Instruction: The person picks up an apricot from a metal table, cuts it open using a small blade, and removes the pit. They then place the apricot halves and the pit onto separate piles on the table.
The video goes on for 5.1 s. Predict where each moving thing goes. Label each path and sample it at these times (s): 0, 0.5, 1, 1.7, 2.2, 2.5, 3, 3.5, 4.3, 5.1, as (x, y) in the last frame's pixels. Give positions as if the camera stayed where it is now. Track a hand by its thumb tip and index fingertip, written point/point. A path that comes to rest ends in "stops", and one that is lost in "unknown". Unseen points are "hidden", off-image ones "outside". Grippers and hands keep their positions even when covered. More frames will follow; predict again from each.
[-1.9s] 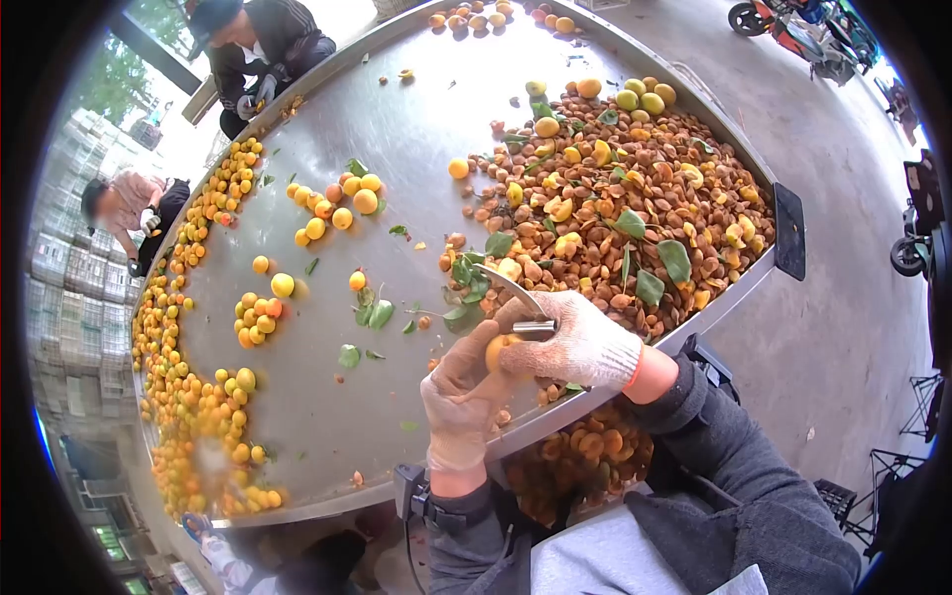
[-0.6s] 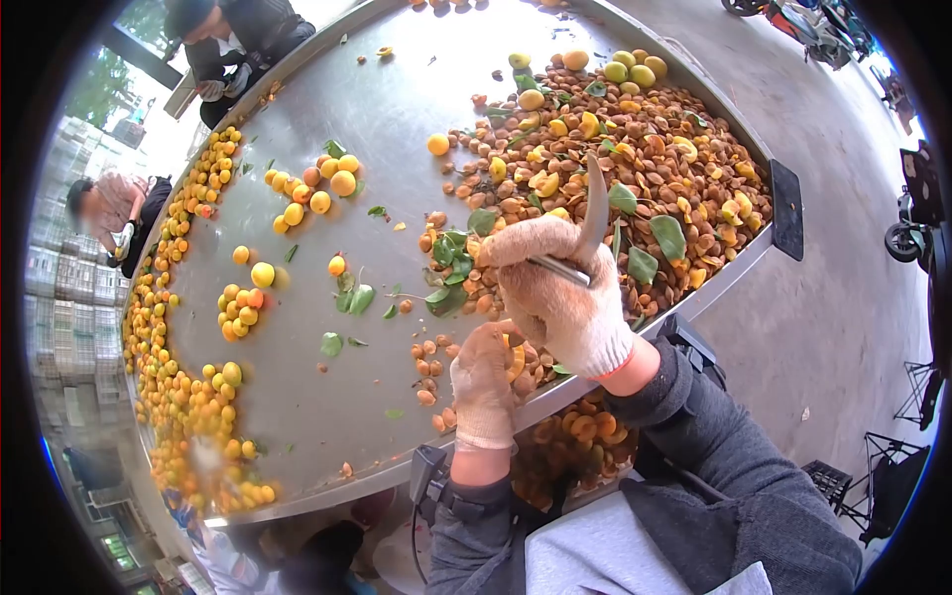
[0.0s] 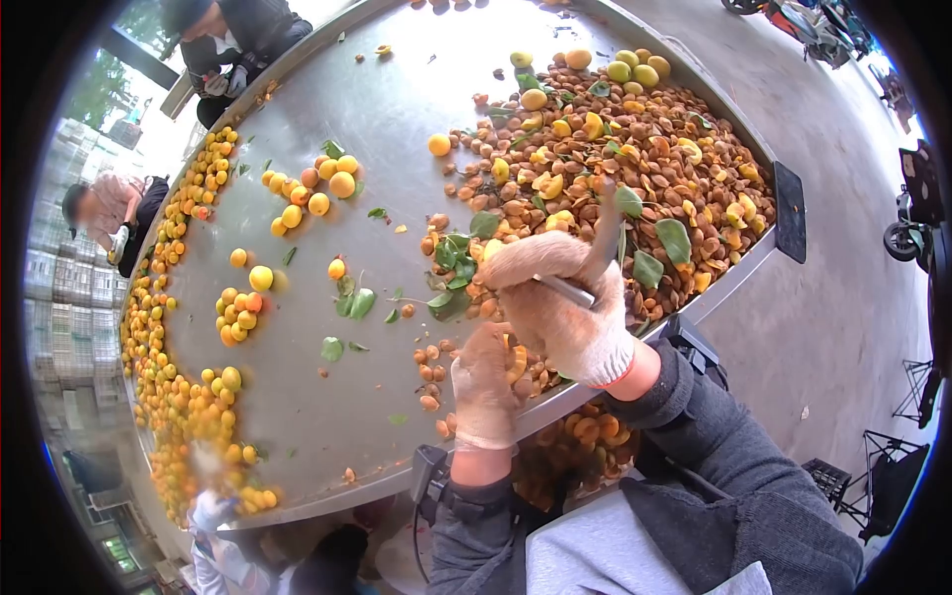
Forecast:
small curved knife: (592, 265) (550, 247) (445, 336) (483, 286) (583, 252) (566, 229) (512, 243) (489, 308) (488, 358) (470, 361)
small orange apricot: (500, 347) (493, 345) (437, 323) (481, 334) (508, 338) (567, 428) hidden hidden hidden hidden
yellow-green apricot: (262, 277) (262, 277) (262, 277) (262, 277) (262, 277) (262, 277) (262, 275) (348, 304) (462, 346) (452, 360)
left hand: (486, 324)/(512, 325) (505, 335)/(506, 322) (442, 325)/(433, 299) (457, 318)/(464, 301) (523, 346)/(505, 333) (523, 420)/(495, 360) (274, 276)/(247, 267) (331, 321)/(333, 274) (481, 378)/(419, 298) (493, 366)/(433, 314)
right hand: (506, 275)/(492, 255) (523, 230)/(512, 209) (466, 334)/(457, 319) (510, 302)/(502, 289) (552, 250)/(551, 234) (529, 243)/(526, 231) (484, 254)/(478, 236) (475, 324)/(457, 317) (501, 373)/(478, 357) (495, 399)/(478, 402)

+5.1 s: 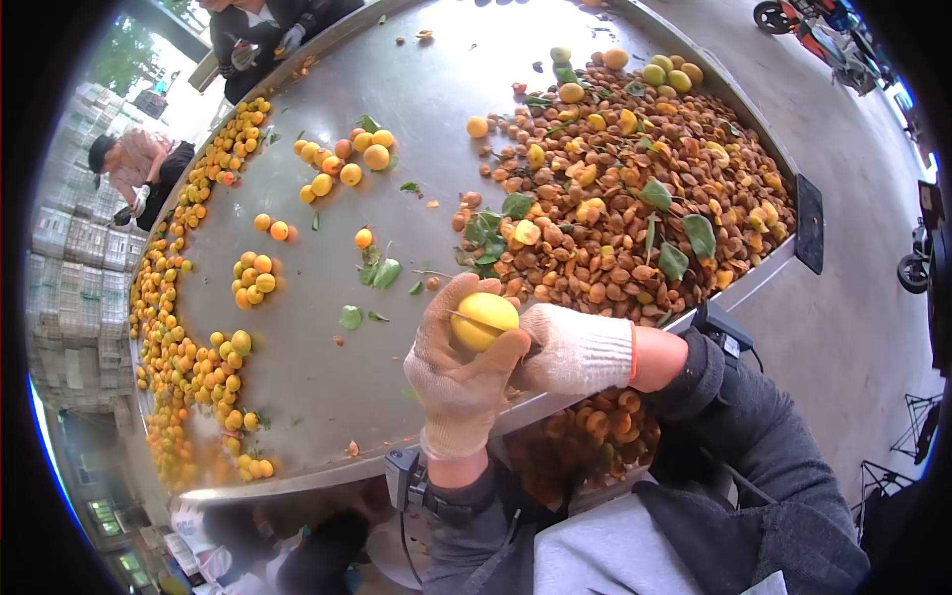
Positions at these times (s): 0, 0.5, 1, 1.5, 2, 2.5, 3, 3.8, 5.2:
small curved knife: (498, 330) (527, 323) (516, 324) (505, 321) (481, 317) (485, 320) (483, 312) (424, 311) (627, 236)
yellow-green apricot: (485, 321) (498, 311) (450, 306) (439, 315) (411, 310) (411, 318) (418, 316) (400, 329) (481, 341)
left hand: (526, 331)/(469, 276) (534, 331)/(478, 263) (504, 313)/(457, 266) (482, 316)/(452, 263) (437, 302)/(418, 260) (451, 316)/(417, 264) (449, 313)/(422, 266) (454, 315)/(410, 276) (482, 315)/(474, 268)
right hand: (520, 370)/(502, 373) (532, 336)/(502, 311) (515, 329)/(494, 320) (495, 331)/(477, 321) (474, 326)/(472, 325) (474, 337)/(467, 330) (471, 338)/(469, 331) (452, 364)/(455, 362) (528, 218)/(508, 193)

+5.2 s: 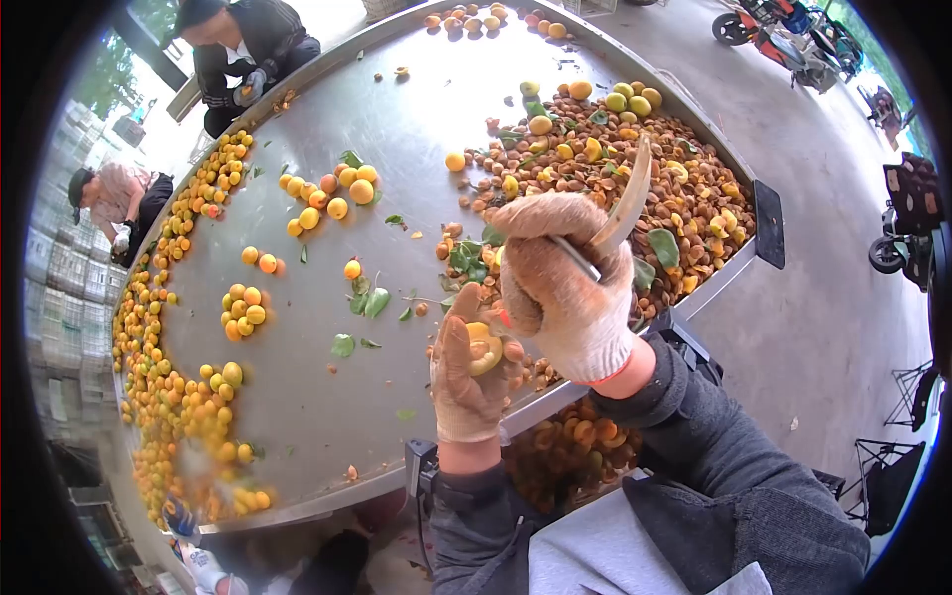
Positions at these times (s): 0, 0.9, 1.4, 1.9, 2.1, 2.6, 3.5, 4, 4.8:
small curved knife: (598, 245) (519, 249) (560, 242) (543, 251) (495, 266) (528, 192) (483, 215) (477, 190) (388, 263)
yellow-green apricot: (479, 348) (494, 357) (473, 339) (488, 346) hidden hidden (475, 344) (475, 354) (424, 344)
left hand: (477, 327)/(466, 288) (463, 341)/(465, 298) (426, 324)/(456, 286) (460, 326)/(480, 295) (459, 323)/(459, 296) (460, 320)/(473, 309) (441, 308)/(453, 284) (484, 320)/(459, 280) (412, 328)/(413, 299)
right hand: (520, 236)/(503, 218) (462, 285)/(436, 280) (485, 254)/(475, 232) (474, 273)/(460, 263) (443, 300)/(421, 297) (474, 222)/(454, 215) (435, 232)/(419, 211) (447, 206)/(428, 191) (353, 289)/(337, 284)

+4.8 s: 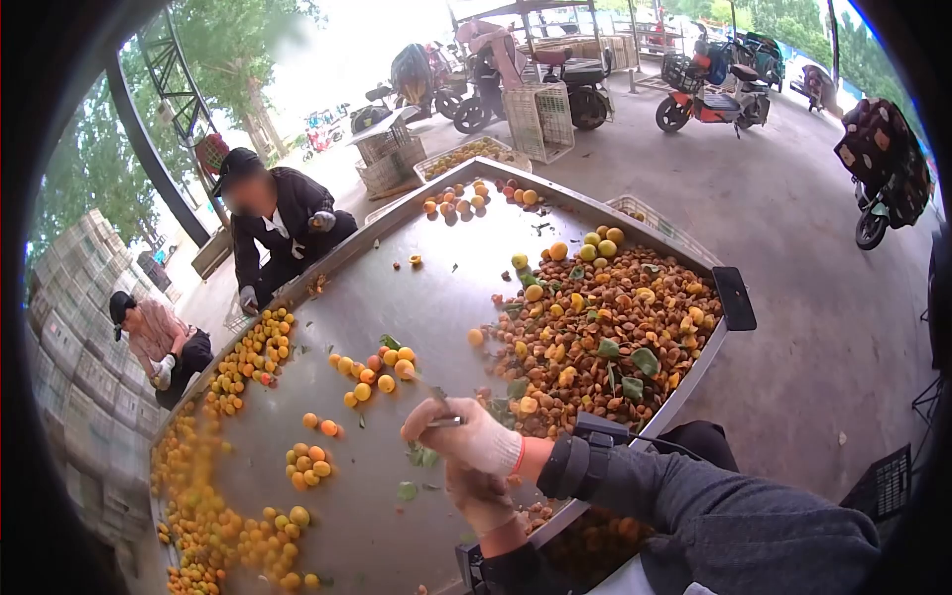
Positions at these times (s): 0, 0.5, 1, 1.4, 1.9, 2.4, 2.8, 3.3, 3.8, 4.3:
small curved knife: (446, 416) (483, 407) (503, 438) (549, 418) (592, 346) (586, 355) (555, 412) (538, 456) (538, 460) (531, 453)
yellow-green apricot: (476, 469) (454, 468) (487, 458) (460, 463) hidden hidden hidden hidden hidden hidden
large orange apricot: (405, 369) (405, 369) (405, 369) (405, 369) (405, 369) (408, 365) (464, 404) (499, 443) (502, 444) (514, 448)
left hand: (464, 462)/(462, 442) (413, 471)/(428, 438) (501, 454)/(479, 433) (421, 470)/(441, 439) (470, 439)/(464, 422) (415, 372)/(406, 356) (476, 414)/(459, 395) (494, 458)/(498, 428) (516, 446)/(496, 430) (543, 444)/(507, 431)
right hand: (425, 435)/(414, 432) (457, 417)/(452, 415) (487, 443)/(487, 464) (536, 425)/(534, 419) (574, 338)/(563, 343) (566, 366)/(549, 372) (541, 421)/(533, 416) (540, 466)/(525, 462) (541, 468)/(524, 463) (537, 472)/(533, 476)

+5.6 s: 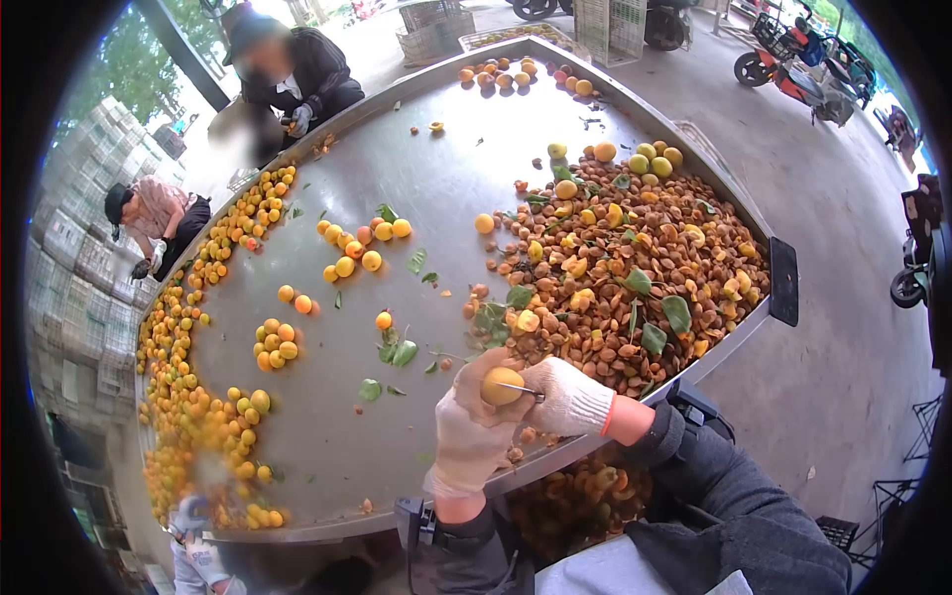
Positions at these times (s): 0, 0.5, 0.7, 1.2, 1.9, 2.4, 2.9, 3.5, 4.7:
small curved knife: (527, 391) (521, 385) (518, 378) (514, 379) (516, 383) (524, 387) (549, 367) (509, 392) (510, 389)
large orange apricot: (501, 387) (489, 370) (481, 363) (471, 365) (480, 363) (484, 371) (421, 364) (443, 366) (445, 371)
left hand: (530, 395)/(500, 354) (532, 384)/(487, 339) (511, 379)/(476, 333) (510, 375)/(483, 336) (505, 369)/(475, 338) (525, 381)/(493, 349) (471, 367)/(440, 346) (423, 373)/(454, 348) (479, 383)/(458, 342)
right hand: (519, 410)/(500, 401) (514, 400)/(499, 399) (505, 396)/(494, 392) (501, 400)/(491, 399) (500, 400)/(488, 393) (518, 404)/(501, 397) (533, 385)/(512, 380) (509, 411)/(487, 401) (497, 407)/(478, 395)

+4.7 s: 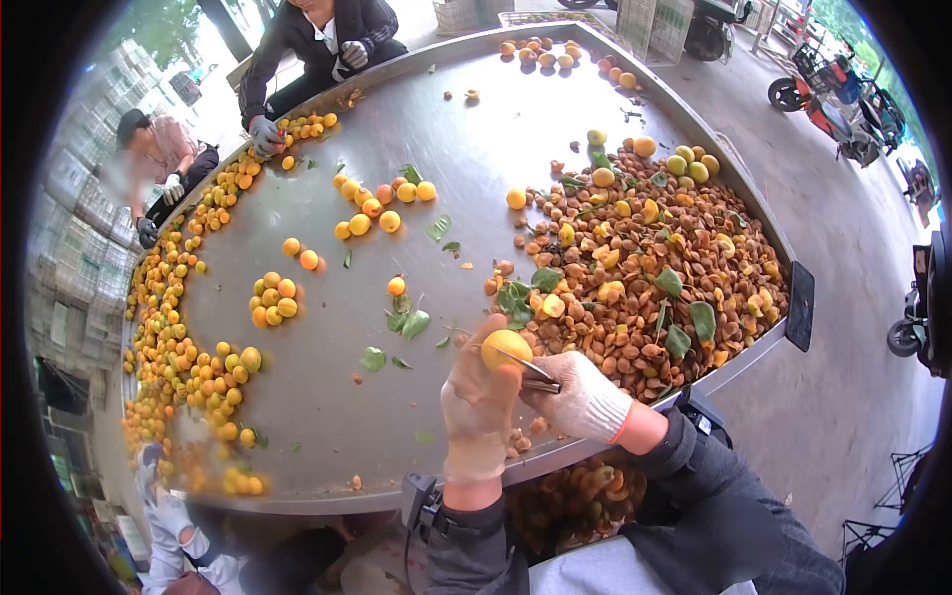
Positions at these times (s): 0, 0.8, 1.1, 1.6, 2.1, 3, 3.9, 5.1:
small curved knife: (537, 376) (523, 371) (539, 382) (535, 377) (529, 384) (527, 385) (530, 399) (564, 382)
large orange apricot: (506, 353) (522, 366) (521, 361) (518, 362) (491, 352) (507, 367) (490, 366) (501, 360)
left hand: (519, 368)/(493, 319) (558, 375)/(517, 331) (544, 372)/(507, 325) (540, 371)/(505, 332) (498, 353)/(484, 320) (529, 378)/(494, 338) (471, 382)/(484, 330) (521, 371)/(495, 332)
right hand: (521, 394)/(502, 379) (524, 418)/(514, 418) (526, 394)/(513, 379) (527, 400)/(510, 392) (524, 396)/(508, 383) (530, 416)/(510, 423) (531, 414)/(506, 396) (576, 397)/(563, 388)

